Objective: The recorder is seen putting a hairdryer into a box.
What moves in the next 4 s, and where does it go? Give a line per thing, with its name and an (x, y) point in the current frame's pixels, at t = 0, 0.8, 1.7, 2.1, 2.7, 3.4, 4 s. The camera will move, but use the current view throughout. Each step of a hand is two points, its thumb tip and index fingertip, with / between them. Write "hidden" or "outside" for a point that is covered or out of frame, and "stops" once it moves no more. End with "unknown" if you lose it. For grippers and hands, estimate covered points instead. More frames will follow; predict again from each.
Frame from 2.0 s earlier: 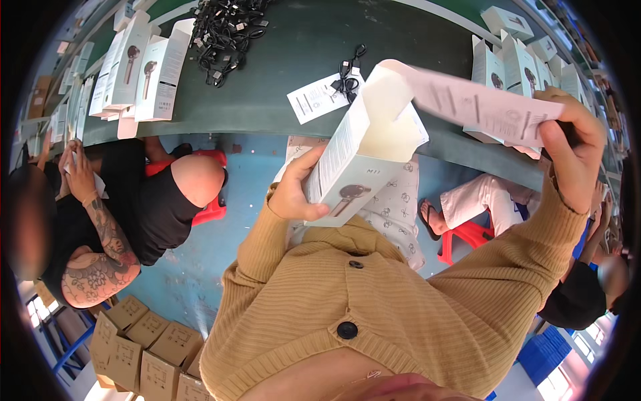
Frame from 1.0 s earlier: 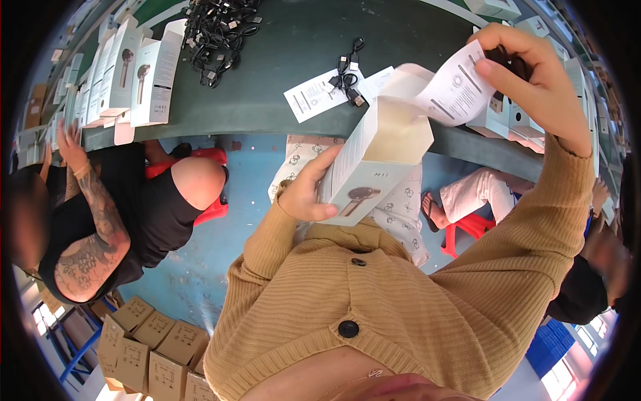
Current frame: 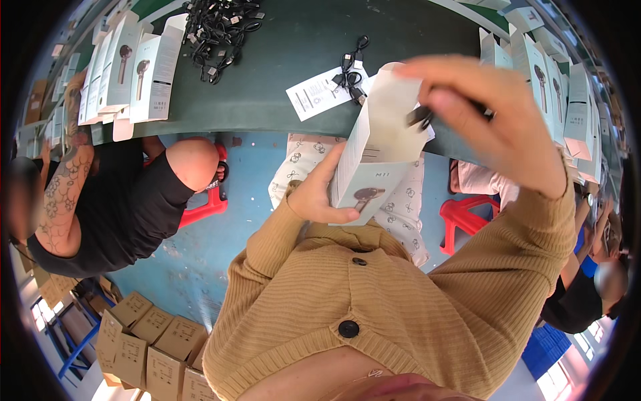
white hairdryer box: (377, 150) (458, 96) (533, 85) stops
white hairdryer box: (120, 63) (120, 63) (120, 63) (94, 79) (305, 91) (354, 106) (353, 116)
printed instruction leaflet: hidden outside outside (306, 2) outside hidden hidden
coiled black USB cable: hidden hidden hidden hidden (552, 29) (409, 61) (343, 133)
left hand: (356, 218)/(356, 141) (461, 187)/(435, 84) (126, 65)/(84, 68) (118, 84)/(89, 86) (308, 168)/(274, 108) (351, 181)/(330, 117) (351, 190)/(327, 123)
right hand: (435, 100)/(404, 76) (464, 183)/(499, 128) (400, 35)/(386, 14) (337, 12)/(346, 1) outside (527, 6)/(361, 18) (485, 280)/(339, 127)

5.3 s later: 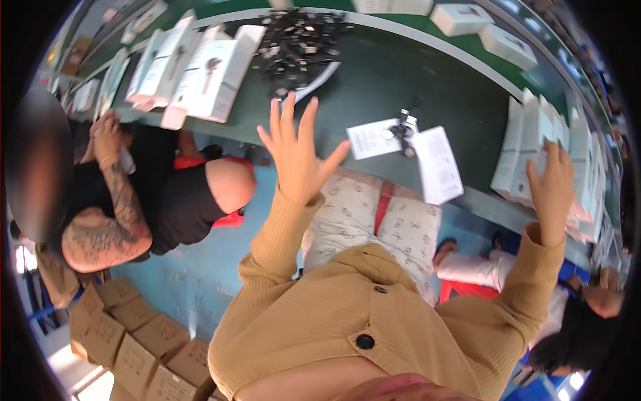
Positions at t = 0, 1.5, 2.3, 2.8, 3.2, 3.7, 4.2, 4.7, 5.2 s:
white hairdryer box: (220, 76) (220, 71) (210, 99) (198, 106) (238, 113) (302, 151) (340, 163) (390, 178) (408, 197)
printed instruction leaflet: hidden hidden hidden hidden (437, 157) (437, 157) (435, 148) (506, 215) (457, 198)
bunch of black USB cables: hidden hidden (280, 29) (307, 10) (384, 21) (493, 142) (434, 183) (558, 226) (498, 204)
left hand: (340, 140)/(312, 102) (237, 87)/(202, 65) (217, 111)/(187, 96) (205, 121)/(177, 110) (243, 144)/(220, 116) (304, 186)/(301, 140) (319, 189)/(316, 158) (374, 243)/(370, 177) (386, 259)/(390, 190)
right hand: (537, 161)/(547, 142) (293, 72)/(296, 21) (281, 47)/(288, 30) (299, 16)/(305, 12) outside/(380, 0) (467, 145)/(477, 146) (427, 185)/(431, 174) (535, 213)/(536, 202) (479, 191)/(480, 179)

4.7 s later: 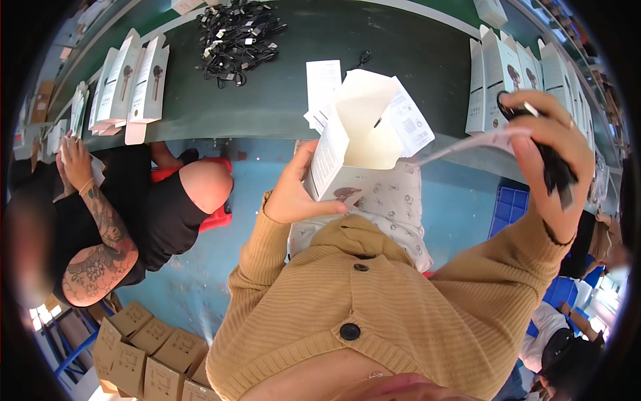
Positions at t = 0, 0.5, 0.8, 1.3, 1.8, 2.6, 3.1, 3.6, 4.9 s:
white hairdryer box: (353, 140) (374, 156) (378, 152) (379, 158) (376, 181) (382, 111) (535, 83) (504, 80) (504, 80)
white hairdryer box: (122, 80) (122, 80) (122, 80) (122, 80) (122, 80) (122, 80) (122, 80) (122, 80) (164, 86)
printed instruction leaflet: (471, 143) (411, 138) hidden hidden hidden hidden hidden hidden hidden
bunch of black USB cables: (546, 155) (468, 141) (479, 113) (438, 142) (417, 147) (528, 187) (520, 219) (472, 179) (422, 155)
left hand: (345, 210)/(330, 143) (362, 225)/(354, 152) (369, 222)/(359, 150) (372, 220)/(358, 148) (377, 225)/(367, 152) (399, 149)/(396, 107) (562, 82)/(538, 73) (188, 53)/(165, 45) (168, 124)/(156, 106)
right hand: (514, 143)/(513, 130) (443, 131)/(440, 116) (445, 115)/(446, 116) (410, 155)/(413, 140) (410, 156)/(408, 140) (522, 200)/(531, 180) (520, 222)/(524, 215) (454, 184)/(473, 181) (425, 156)/(423, 149)

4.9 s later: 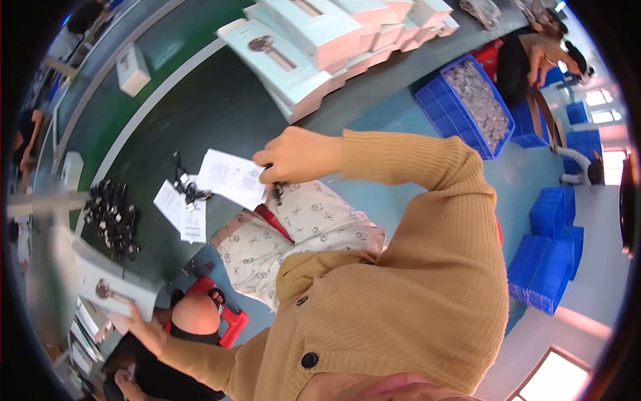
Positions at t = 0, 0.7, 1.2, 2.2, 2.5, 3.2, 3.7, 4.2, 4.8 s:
white hairdryer box: (110, 286) (185, 243) (211, 242) (237, 237) (246, 226) (235, 47) (284, 22) (324, 6) (346, 11)
printed instruction leaflet: (233, 178) (229, 164) (201, 193) hidden hidden hidden hidden hidden hidden
bunch of black USB cables: (274, 182) (323, 130) (257, 148) (216, 253) (209, 228) (431, 134) (426, 125) (434, 128) (413, 119)
left hand: (133, 307)/(118, 300) (241, 274)/(197, 242) (257, 275)/(213, 238) (289, 263)/(238, 222) (290, 264)/(242, 222) (247, 36)/(250, 43) (245, 32)/(280, 29) (300, 7)/(288, 22) outside/(299, 11)
right hand: (278, 180)/(271, 178) (278, 123)/(267, 114) (227, 157)/(219, 145) (219, 238)/(191, 262) (211, 230)/(183, 249) (419, 125)/(402, 129) (409, 117)/(398, 122) (419, 117)/(409, 122) (402, 106)/(388, 109)

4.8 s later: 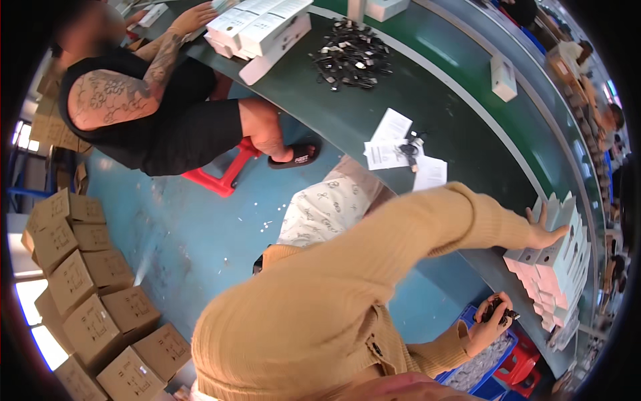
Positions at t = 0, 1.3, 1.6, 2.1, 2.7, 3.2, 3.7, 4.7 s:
white hairdryer box: (551, 241) (558, 223) stops
white hairdryer box: (275, 20) (371, 130) (388, 154) (403, 190) (412, 198) (418, 197) (413, 205) (517, 219)
printed instruction leaflet: (431, 173) (433, 188) (439, 191) (484, 200) (471, 179) hidden hidden hidden
bunch of black USB cables: (498, 312) (442, 235) (457, 233) (538, 243) (506, 207) (492, 203) (467, 207) (471, 303)
left hand: (563, 233)/(542, 202) (356, 168)/(360, 128) (356, 196)/(366, 145) (368, 221)/(382, 170) (371, 236)/(391, 185) (379, 240)/(394, 185) (381, 246)/(395, 190) (530, 226)/(504, 194)
right hand: (506, 302)/(499, 293) (444, 231)/(443, 222) (457, 229)/(459, 219) (526, 228)/(529, 215) (497, 198)/(498, 187) (482, 193)/(477, 179) (467, 213)/(459, 179) (461, 283)/(469, 286)

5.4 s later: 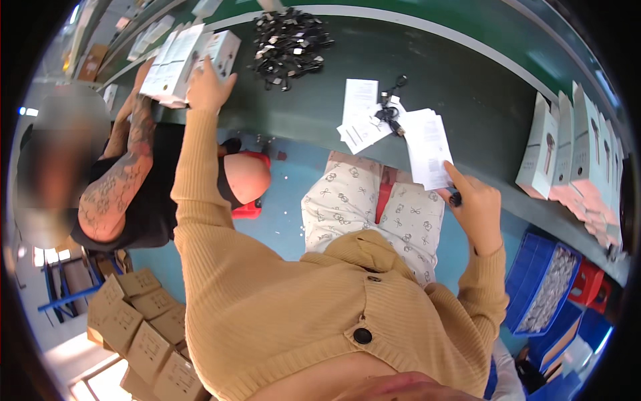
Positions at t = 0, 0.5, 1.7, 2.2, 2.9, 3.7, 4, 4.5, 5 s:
white hairdryer box: (218, 58) (243, 75) (317, 162) (376, 188) (391, 186) (390, 169) (367, 166) (354, 164) (355, 163)
printed instruction leaflet: (429, 148) (429, 148) (433, 147) (455, 149) (443, 166) (456, 161) (411, 138) (368, 105) (365, 111)
bunch of black USB cables: (455, 197) (452, 203) (467, 185) (501, 174) (461, 188) (545, 199) (492, 135) (418, 86) (404, 69)
left hand: (233, 74)/(208, 54) (211, 88)/(235, 55) (327, 220)/(328, 157) (367, 224)/(370, 177) (387, 222)/(400, 179) (386, 201)/(386, 159) (369, 194)/(371, 148) (357, 171)/(356, 119) (354, 176)/(354, 120)
right hand: (447, 188)/(452, 167) (451, 192)/(446, 179) (454, 187)/(456, 182) (476, 162)/(481, 161) (443, 190)/(451, 183) (507, 180)/(513, 172) (455, 131)/(461, 126) (400, 88)/(408, 83) (384, 81)/(392, 81)

